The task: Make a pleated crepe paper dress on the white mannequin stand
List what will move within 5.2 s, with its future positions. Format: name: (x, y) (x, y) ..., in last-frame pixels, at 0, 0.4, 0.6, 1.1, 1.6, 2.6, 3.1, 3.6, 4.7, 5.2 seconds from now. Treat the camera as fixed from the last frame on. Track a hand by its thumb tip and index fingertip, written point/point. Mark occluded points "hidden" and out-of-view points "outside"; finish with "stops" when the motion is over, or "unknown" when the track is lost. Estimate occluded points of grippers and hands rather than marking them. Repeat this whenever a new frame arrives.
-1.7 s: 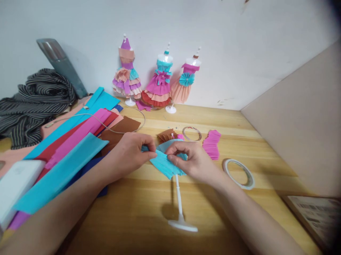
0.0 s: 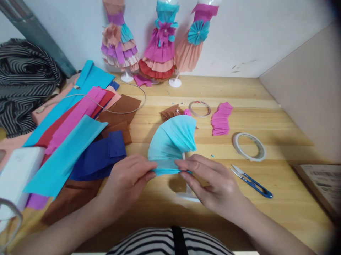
left hand: (153, 170)/(158, 169) (149, 171)/(154, 176) (151, 175)/(151, 181) (150, 169)/(150, 174) (144, 170)/(146, 172) (147, 167)/(153, 165) (145, 167)/(148, 173) (145, 168)/(147, 172) (144, 169)/(148, 175) (148, 172)/(152, 176)
right hand: (185, 171)/(175, 167) (189, 178)/(182, 181) (188, 175)/(184, 180) (188, 166)/(190, 172) (188, 167)/(190, 171) (191, 166)/(187, 165) (192, 164)/(192, 170) (192, 170)/(189, 174) (186, 168)/(192, 176) (189, 165)/(194, 172)

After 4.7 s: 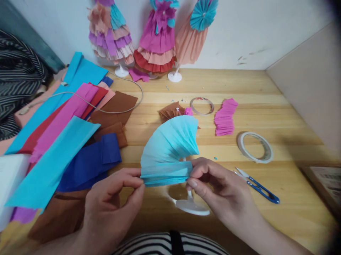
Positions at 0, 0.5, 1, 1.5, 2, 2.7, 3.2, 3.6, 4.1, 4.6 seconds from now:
left hand: (139, 182)/(143, 190) (144, 185)/(148, 191) (140, 185)/(143, 193) (140, 184)/(145, 188) (141, 188)/(144, 190) (147, 182)/(147, 187) (140, 179)/(144, 187) (142, 179)/(144, 182) (150, 192)/(147, 167) (154, 190)/(158, 176)
right hand: (188, 178)/(194, 187) (191, 176)/(197, 184) (187, 186)/(186, 173) (181, 198)/(178, 171) (185, 179)/(183, 178) (185, 175)/(190, 179) (184, 179)/(193, 184) (185, 175)/(183, 170) (187, 176)/(183, 176) (185, 179)/(183, 175)

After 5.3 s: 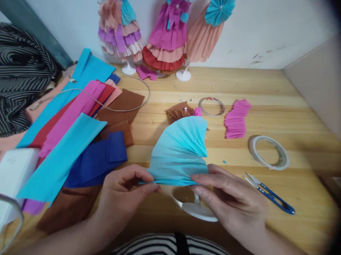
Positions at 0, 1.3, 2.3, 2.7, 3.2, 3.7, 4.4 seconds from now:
left hand: (157, 183)/(154, 186) (153, 186)/(161, 181) (152, 179)/(152, 185) (153, 179)/(152, 185) (151, 182)/(155, 181) (150, 177)/(155, 180) (151, 179)/(150, 185)
right hand: (195, 183)/(191, 180) (195, 180)/(191, 175) (191, 180)/(197, 187) (190, 178)/(199, 188) (190, 179)/(203, 190) (191, 179)/(189, 180) (191, 178)/(199, 185)

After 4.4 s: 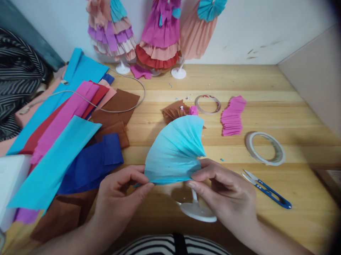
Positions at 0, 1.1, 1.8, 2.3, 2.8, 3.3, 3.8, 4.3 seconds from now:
left hand: (148, 182)/(146, 189) (147, 178)/(153, 180) (148, 180)/(149, 184) (150, 179)/(150, 183) (152, 179)/(161, 180) (147, 173)/(154, 174) (147, 173)/(152, 176) (150, 174)/(152, 177)
right hand: (188, 179)/(196, 186) (188, 176)/(184, 178) (188, 177)/(196, 186) (189, 176)/(202, 186) (188, 175)/(188, 175) (186, 173)/(187, 176) (186, 172)/(194, 178) (186, 173)/(195, 185)

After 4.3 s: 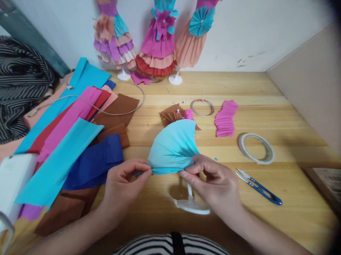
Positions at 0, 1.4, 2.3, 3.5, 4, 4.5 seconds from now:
left hand: (149, 170)/(151, 173) (153, 168)/(154, 168) (150, 169)/(156, 169) (148, 163)/(152, 167) (152, 169)/(153, 174) (151, 172)/(155, 178)
right hand: (181, 170)/(190, 180) (182, 167)/(191, 176) (183, 168)/(183, 164) (186, 168)/(185, 172) (190, 168)/(193, 173) (192, 176)/(195, 186)

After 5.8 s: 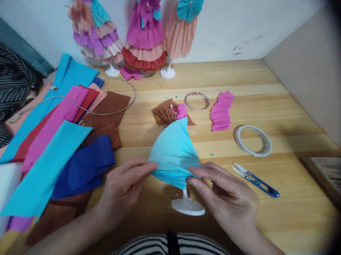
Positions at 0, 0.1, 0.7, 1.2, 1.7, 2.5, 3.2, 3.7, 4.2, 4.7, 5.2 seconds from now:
left hand: (146, 171)/(159, 166) (147, 170)/(157, 164) (143, 167)/(153, 169) (148, 170)/(154, 171) (147, 173)/(155, 172) (147, 168)/(154, 165) (146, 166)/(153, 165) (149, 172)/(160, 170) (151, 166)/(159, 168) (148, 163)/(155, 163) (146, 162)/(154, 162)
right hand: (191, 178)/(189, 174) (191, 177)/(188, 172) (190, 173)/(191, 181) (188, 177)/(195, 188) (188, 178)/(196, 189) (191, 175)/(188, 175) (190, 181)/(188, 183) (159, 175)/(159, 168) (176, 169)/(172, 175) (196, 171)/(192, 172) (210, 167)/(204, 161)

